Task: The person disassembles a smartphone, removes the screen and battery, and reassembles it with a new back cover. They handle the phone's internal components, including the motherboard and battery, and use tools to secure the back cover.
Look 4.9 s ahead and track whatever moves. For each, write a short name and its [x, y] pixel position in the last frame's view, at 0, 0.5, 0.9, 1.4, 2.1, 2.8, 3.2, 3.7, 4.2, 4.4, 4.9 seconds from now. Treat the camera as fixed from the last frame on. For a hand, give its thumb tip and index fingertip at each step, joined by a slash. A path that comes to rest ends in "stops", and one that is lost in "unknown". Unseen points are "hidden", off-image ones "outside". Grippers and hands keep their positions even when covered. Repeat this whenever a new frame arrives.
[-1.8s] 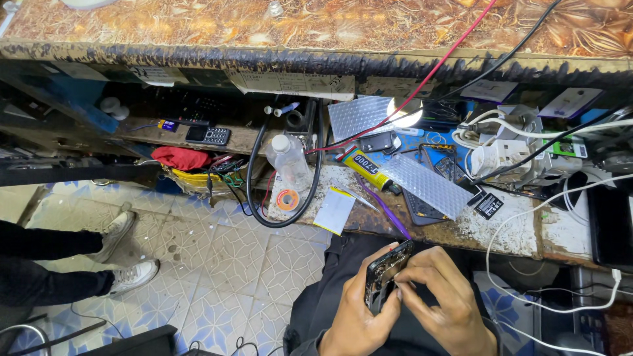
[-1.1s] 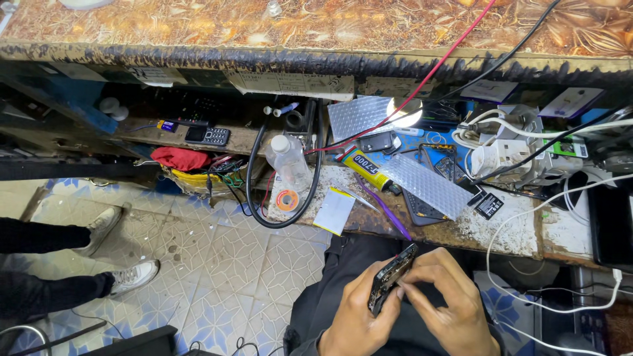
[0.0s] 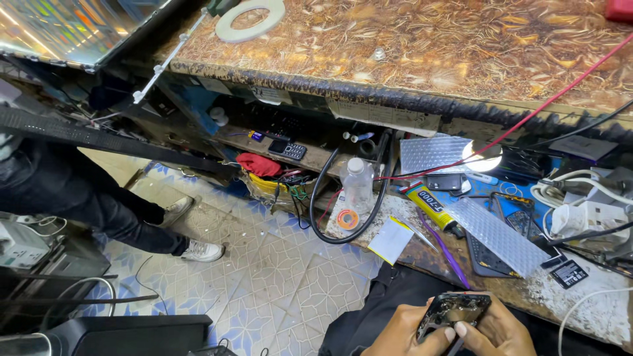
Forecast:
opened smartphone: [452, 321] [446, 330] [445, 333] [443, 327] [450, 324] [454, 327] [457, 331] [462, 339] stops
left hand: [454, 329]/[461, 324] [445, 330]/[442, 312] [448, 331]/[453, 322] [441, 324]/[447, 313] [454, 330]/[467, 318] [459, 332]/[474, 318] [461, 337]/[472, 322] [464, 344]/[474, 326] [459, 346]/[474, 325] [459, 342]/[473, 324] [459, 347]/[476, 326]
right hand: [457, 327]/[457, 301] [459, 327]/[458, 293] [455, 326]/[447, 303] [466, 323]/[479, 290] [467, 326]/[454, 297] [471, 333]/[458, 297] [472, 336]/[463, 297] [474, 345]/[463, 309] [473, 344]/[463, 307] [471, 343]/[464, 307] [474, 341]/[465, 319]

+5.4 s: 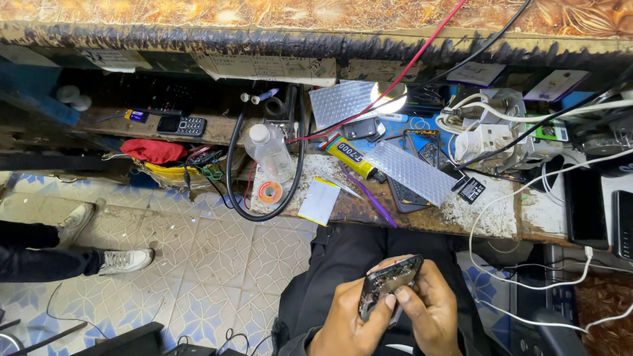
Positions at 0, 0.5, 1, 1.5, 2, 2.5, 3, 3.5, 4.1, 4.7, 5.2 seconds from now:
opened smartphone: [390, 289] [388, 288] [382, 283] [376, 273] [289, 249] [287, 256] [311, 249] [316, 250] [332, 253] [337, 252] [340, 255]
white phone battery with yellow edges: [318, 202] [318, 202] [318, 202] [318, 202] [318, 202] [327, 213] [379, 248] [376, 261] [348, 264] stops
left hand: [392, 296]/[404, 275] [394, 289]/[404, 277] [388, 281]/[397, 271] [375, 270]/[371, 259] [286, 240]/[303, 233] [271, 241]/[304, 235] [325, 250]/[329, 224] [325, 247]/[333, 225] [295, 245]/[347, 227] [333, 250]/[348, 228] [341, 251]/[354, 231]
right hand: [403, 288]/[390, 267] [404, 280]/[398, 267] [392, 272]/[387, 267] [393, 255]/[383, 238] [346, 227]/[336, 228] [333, 219]/[329, 208] [383, 266]/[364, 268] [389, 275]/[386, 238] [352, 314]/[360, 253] [348, 306]/[352, 253] [381, 279]/[371, 263]

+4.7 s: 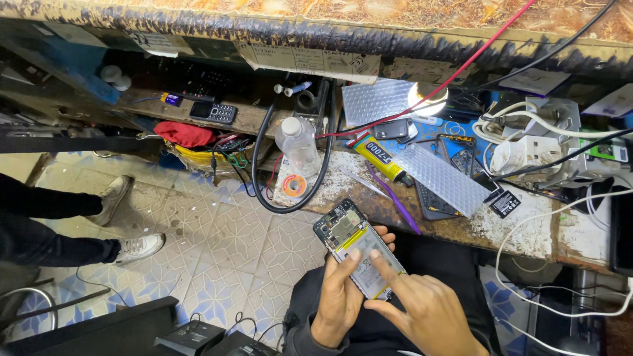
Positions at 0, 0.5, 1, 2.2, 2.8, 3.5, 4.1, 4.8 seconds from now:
opened smartphone: [360, 251] [363, 255] [375, 259] [400, 278] [400, 275] [403, 274] [390, 265] [378, 258]
white phone battery with yellow edges: [369, 263] [372, 266] [381, 271] [403, 294] [403, 293] [406, 291] [394, 279] [385, 271]
left hand: [357, 248]/[374, 228] [365, 251]/[380, 231] [379, 259]/[400, 242] [409, 285]/[417, 259] [408, 281]/[418, 254] [413, 280]/[421, 258] [398, 264]/[409, 247] [388, 255]/[404, 241]
right hand: [365, 306]/[375, 253] [403, 283]/[393, 265] [417, 270]/[417, 255] [419, 264]/[410, 246] [410, 263]/[407, 249] [412, 263]/[409, 245] [418, 272]/[408, 246] [403, 292]/[394, 294]

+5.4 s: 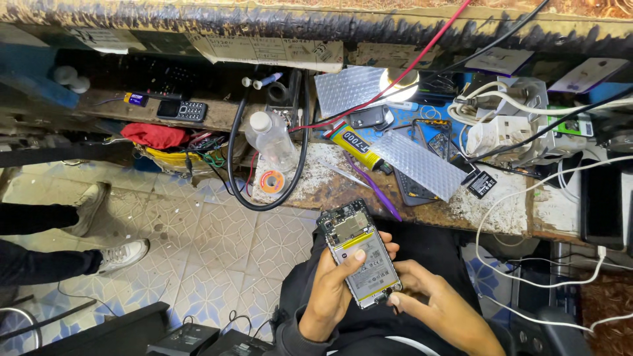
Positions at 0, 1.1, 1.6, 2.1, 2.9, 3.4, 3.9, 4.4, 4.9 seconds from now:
opened smartphone: [359, 253] [387, 278] [386, 275] [359, 248] [349, 240] [359, 242] [368, 250] [379, 243] [368, 255]
white phone battery with yellow edges: [366, 265] [389, 293] [387, 290] [364, 260] [359, 251] [369, 254] [375, 268] hidden hidden
left hand: [365, 252]/[384, 237] [396, 281]/[401, 259] [391, 276]/[402, 258] [362, 244]/[379, 232] [352, 235]/[362, 218] [349, 240]/[374, 220] [359, 254]/[375, 229] [359, 248]/[369, 209] [362, 253]/[374, 250]
right hand: [392, 297]/[386, 275] [401, 239]/[399, 238] [395, 239]/[401, 222] [449, 243]/[436, 228] [388, 299]/[362, 284] [364, 280]/[364, 245] [383, 262]/[373, 236] [384, 278]/[380, 237] [390, 282]/[381, 275]

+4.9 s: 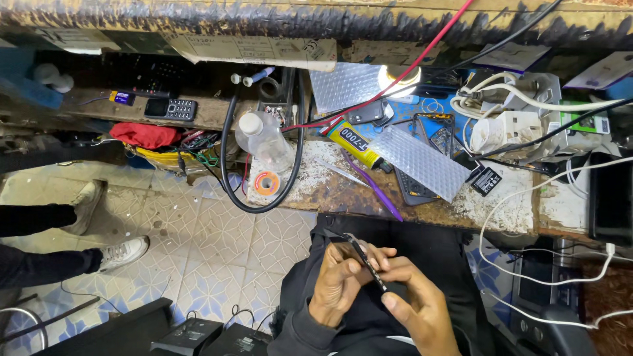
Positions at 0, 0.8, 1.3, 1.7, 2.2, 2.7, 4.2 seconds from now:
opened smartphone: [366, 263] [368, 266] [370, 268] [376, 267] [382, 262] stops
left hand: [359, 263]/[371, 258] [371, 250]/[375, 249] [374, 251]/[375, 254] [381, 246]/[376, 245] [390, 241]/[381, 245] [391, 241]/[386, 239] [389, 239]/[384, 238]
right hand: [388, 291]/[380, 282] [392, 265]/[392, 274] [395, 265]/[397, 277] [400, 260]/[408, 273] [407, 253]/[411, 262] [408, 253]/[409, 256] [406, 250]/[406, 252]

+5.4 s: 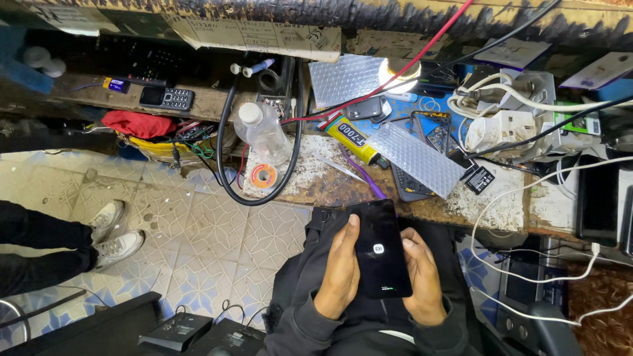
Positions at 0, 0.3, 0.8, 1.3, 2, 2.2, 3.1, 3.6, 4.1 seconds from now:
opened smartphone: [380, 249] [378, 247] [367, 233] [357, 241] [342, 245] [334, 241] [316, 235] [329, 238] [334, 240]
white phone battery with yellow edges: hidden hidden hidden [364, 243] [344, 255] [338, 253] [321, 244] [333, 249] [337, 250]
black phone midframe: [432, 145] [432, 145] [432, 145] [432, 145] [432, 145] [432, 145] [432, 145] [427, 155] [447, 243]
left hand: [354, 217]/[377, 213] [351, 216]/[372, 213] [326, 219]/[348, 199] [341, 230]/[366, 220] [303, 231]/[364, 199] [298, 230]/[355, 199] [282, 225]/[332, 197] [298, 225]/[347, 200] [303, 227]/[354, 202]
right hand: [403, 241]/[398, 243] [404, 240]/[397, 244] [403, 247]/[387, 227] [372, 295]/[370, 250] [457, 239]/[463, 208] [446, 214]/[465, 185] [410, 204]/[403, 186] [439, 203]/[441, 191] [522, 256]/[530, 244]

